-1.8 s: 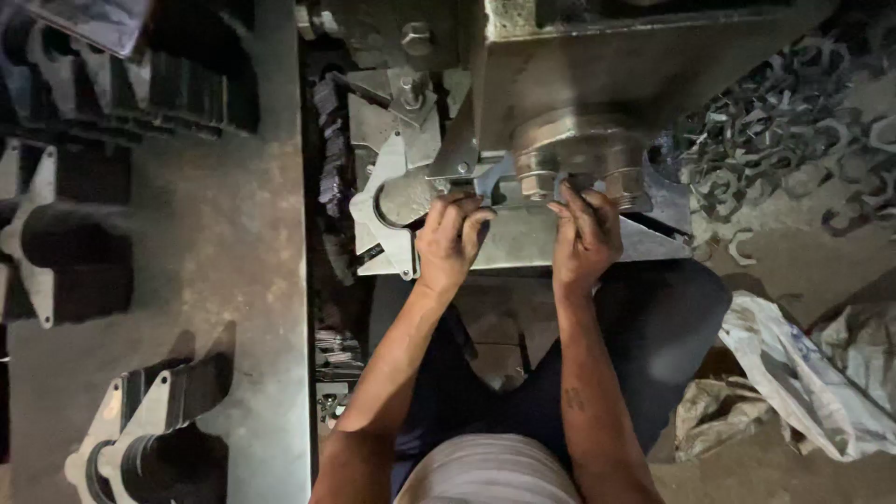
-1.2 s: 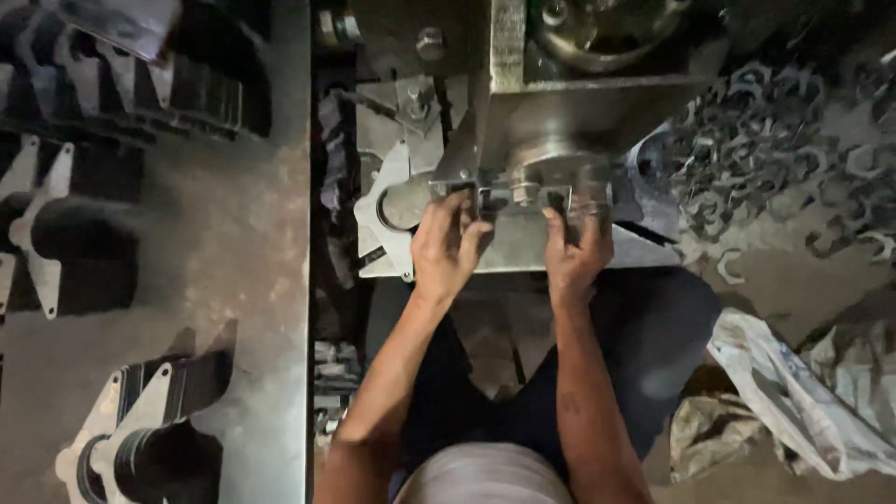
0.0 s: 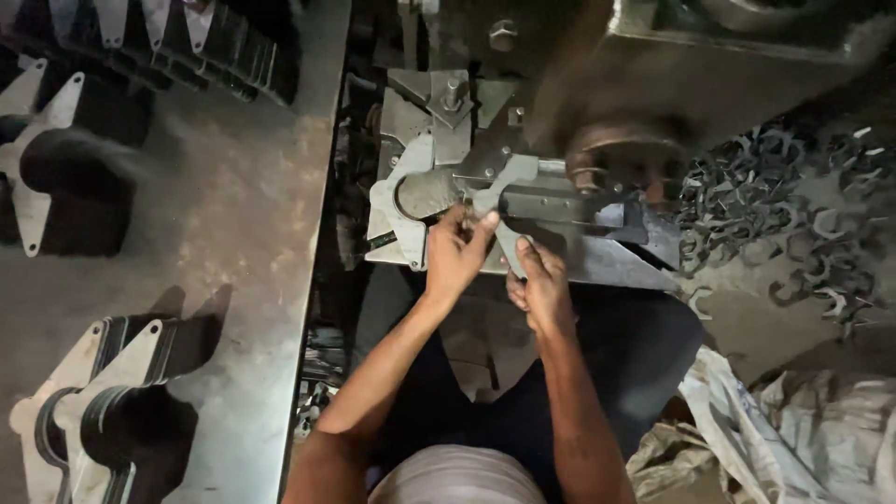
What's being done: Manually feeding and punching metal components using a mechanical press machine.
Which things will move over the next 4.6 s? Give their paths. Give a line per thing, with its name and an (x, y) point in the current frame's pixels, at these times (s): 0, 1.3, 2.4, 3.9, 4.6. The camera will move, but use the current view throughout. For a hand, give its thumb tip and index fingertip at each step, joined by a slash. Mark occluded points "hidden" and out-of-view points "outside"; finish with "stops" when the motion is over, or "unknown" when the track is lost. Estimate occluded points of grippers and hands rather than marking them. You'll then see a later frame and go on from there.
grey arched metal bracket: (496, 204) (560, 206) (613, 215) (546, 182) (647, 223)
grey arched metal bracket: (388, 197) (388, 197) (388, 197) (388, 197) (387, 172)
left hand: (492, 213)/(483, 230) (518, 224)/(519, 212) (528, 256)/(559, 240) (501, 209)/(499, 204) (376, 183)/(352, 188)
right hand: (523, 237)/(507, 256) (549, 253)/(539, 257) (588, 237)/(644, 214) (570, 215)/(580, 204) (663, 228)/(649, 232)

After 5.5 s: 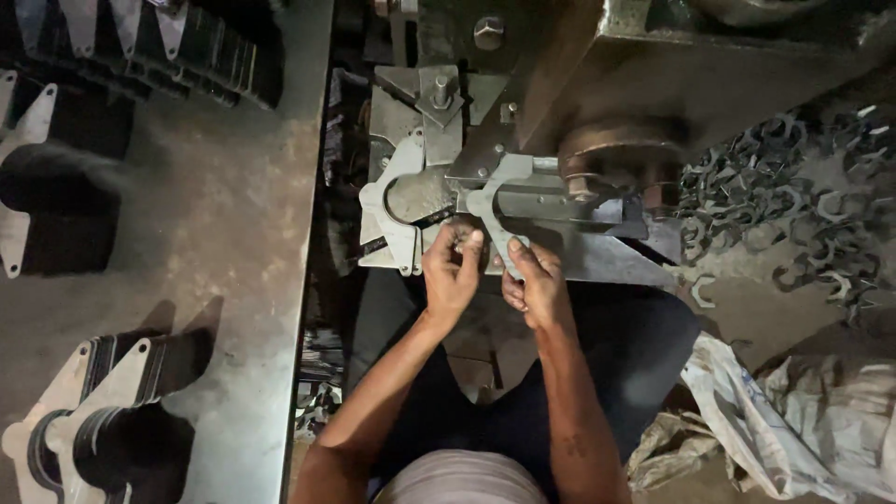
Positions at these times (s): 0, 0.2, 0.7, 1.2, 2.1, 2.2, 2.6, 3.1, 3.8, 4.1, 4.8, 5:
grey arched metal bracket: (486, 207) (485, 203) (539, 198) (542, 206) (571, 227) (580, 218) (592, 194) (542, 191) (540, 194) (555, 193) hidden hidden
grey arched metal bracket: (377, 200) (377, 200) (377, 200) (377, 200) (377, 200) (377, 200) (377, 200) (377, 200) (377, 200) (407, 171) (478, 238) (495, 216)
left hand: (479, 231)/(476, 236) (476, 236)/(475, 241) (519, 224)/(520, 197) (505, 223)/(518, 207) (507, 244)/(514, 233) (514, 251)/(527, 235) (548, 216)/(571, 187) (497, 220)/(495, 207) (500, 217)/(495, 207) (417, 200)/(383, 170) (485, 227)/(482, 237) (481, 213)/(479, 236)
right hand: (516, 240)/(503, 259) (517, 234)/(506, 252) (576, 221)/(555, 217) (553, 259)/(532, 265) (553, 237)/(609, 200) (576, 242)/(646, 207) (581, 227)/(607, 202) (574, 222)/(582, 211) (577, 218)/(582, 210) (579, 215)/(593, 203) (519, 278)/(499, 291) (520, 257)/(508, 275)

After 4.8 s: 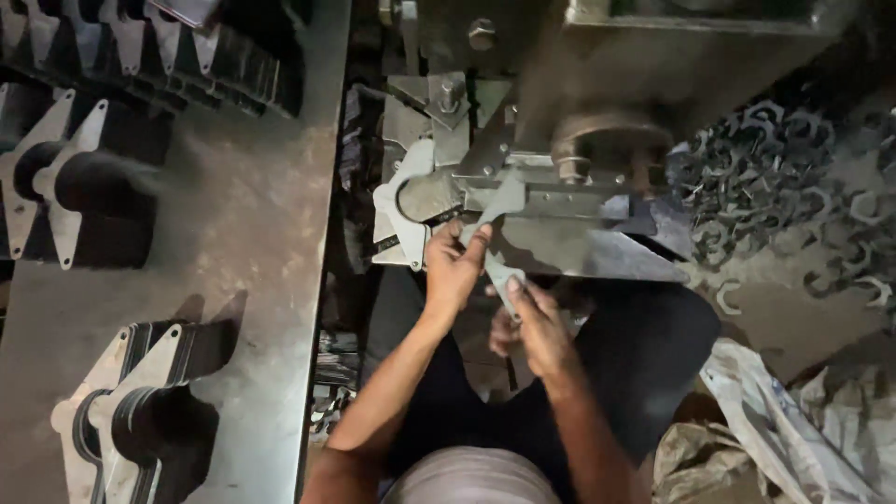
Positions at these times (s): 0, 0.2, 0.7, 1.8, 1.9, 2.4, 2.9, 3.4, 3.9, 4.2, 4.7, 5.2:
grey arched metal bracket: (482, 235) (496, 214) (493, 207) (592, 209) (580, 215) (599, 214) (586, 210) (554, 188) (538, 174) (541, 173) (536, 186) (635, 231)
grey arched metal bracket: (389, 200) (389, 200) (389, 200) (389, 200) (389, 200) (389, 200) (389, 200) (389, 200) (389, 200) (389, 200) (395, 172) (442, 240)
left hand: (489, 225)/(486, 235) (485, 212)/(483, 235) (487, 243)/(481, 245) (514, 242)/(523, 228) (513, 248)/(517, 240) (522, 250)/(526, 236) (546, 247)/(579, 225) (515, 220)/(496, 185) (499, 211)/(500, 208) (501, 209)/(500, 207) (381, 192)/(370, 185) (441, 239)/(420, 236)
right hand: (523, 275)/(505, 289) (524, 255)/(513, 273) (527, 243)/(516, 261) (548, 248)/(531, 245) (559, 240)/(542, 233) (556, 244)/(544, 216) (590, 232)/(611, 219) (572, 226)/(585, 208) (577, 210)/(583, 195) (577, 210)/(582, 197) (560, 209)/(568, 205) (659, 231)/(619, 242)

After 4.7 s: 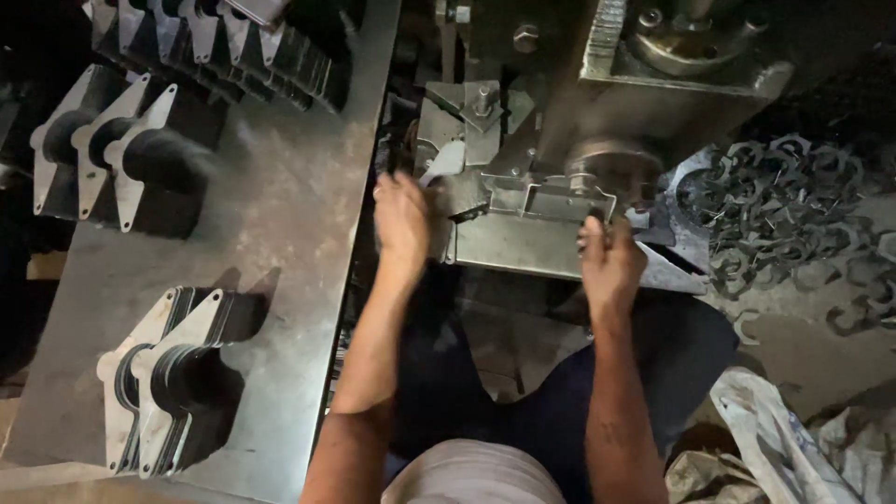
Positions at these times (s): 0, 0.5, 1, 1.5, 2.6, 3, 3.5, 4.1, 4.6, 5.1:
grey arched metal bracket: (571, 195) (665, 249) hidden hidden hidden hidden hidden hidden hidden hidden
grey arched metal bracket: (434, 174) (475, 240) (521, 210) (519, 210) (600, 217) (611, 221) (616, 212) (578, 194) (576, 202) (720, 255)
grey arched metal bracket: hidden (418, 199) (418, 199) (418, 199) (418, 199) (418, 199) (418, 199) (418, 199) (418, 199) (421, 174)
left hand: (419, 191)/(409, 184) (474, 238)/(454, 235) (513, 216)/(509, 236) (505, 251)/(499, 252) (541, 259)/(548, 249) (545, 257)/(549, 248) (583, 243)/(602, 225) (530, 220)/(525, 211) (510, 216)/(504, 191) (408, 190)/(390, 201)
right hand: (592, 220)/(599, 217) (689, 250)/(648, 258) (549, 248)/(536, 268) (549, 245)/(534, 261) (582, 248)/(575, 241) (589, 240)/(603, 226) (614, 249)/(639, 228) (608, 226)/(615, 212) (599, 227)/(621, 226) (671, 248)/(654, 233)

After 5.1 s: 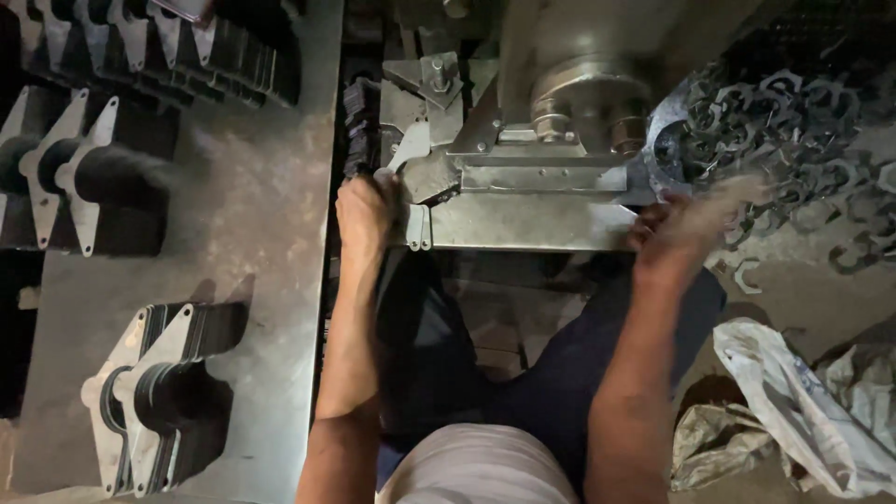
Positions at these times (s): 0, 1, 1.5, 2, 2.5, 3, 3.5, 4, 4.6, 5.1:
grey arched metal bracket: (400, 160) (497, 188) (496, 181) (530, 178) (570, 191) (586, 193) (579, 174) (547, 155) stops
left hand: (388, 177)/(373, 191) (490, 218)/(482, 224) (496, 237)/(485, 232) (503, 192)/(512, 175) (525, 225)/(534, 214) (530, 225)/(536, 216) (548, 215)/(573, 189) (516, 195)/(508, 169) (507, 187)/(502, 180) (502, 183)/(481, 159)
right hand: (658, 206)/(640, 192) (526, 223)/(515, 246) (539, 205)/(526, 223) (585, 192)/(566, 174) (565, 210)/(551, 206) (561, 214)/(553, 209) (598, 198)/(633, 180) (575, 201)/(590, 181) (580, 189)/(589, 178) (577, 183)/(593, 173)

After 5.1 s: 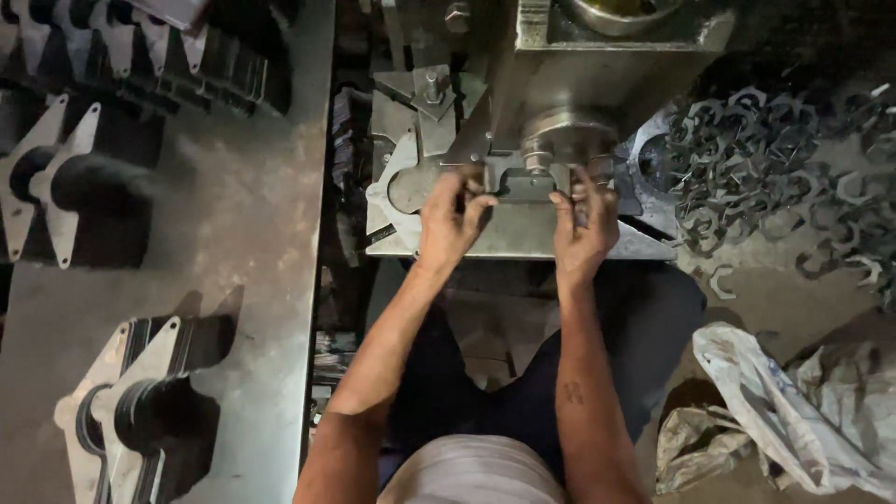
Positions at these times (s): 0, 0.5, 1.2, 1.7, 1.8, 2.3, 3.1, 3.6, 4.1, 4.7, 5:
grey arched metal bracket: (528, 167) (561, 238) hidden hidden hidden hidden hidden hidden hidden hidden hidden
grey arched metal bracket: (382, 193) (388, 180) (481, 203) (485, 191) (483, 188) (521, 201) (562, 200) (561, 200) (569, 178) (535, 177) (531, 172)
left hand: (486, 192)/(465, 169) (375, 185)/(363, 197) (475, 210)/(473, 226) (473, 230)/(470, 232) (474, 236)/(468, 233) (484, 206)/(493, 189) (501, 238)/(509, 232) (506, 238)/(509, 227) (541, 204)/(546, 178) (496, 205)/(498, 203) (494, 203)/(497, 201)
right hand: (559, 193)/(575, 183) (621, 213)/(606, 204) (511, 234)/(502, 250) (521, 216)/(505, 234) (539, 214)/(508, 231) (573, 208)/(549, 191) (540, 228)/(526, 222) (555, 210)/(593, 177) (569, 215)/(593, 192) (568, 206)/(577, 190) (564, 204)/(575, 191)

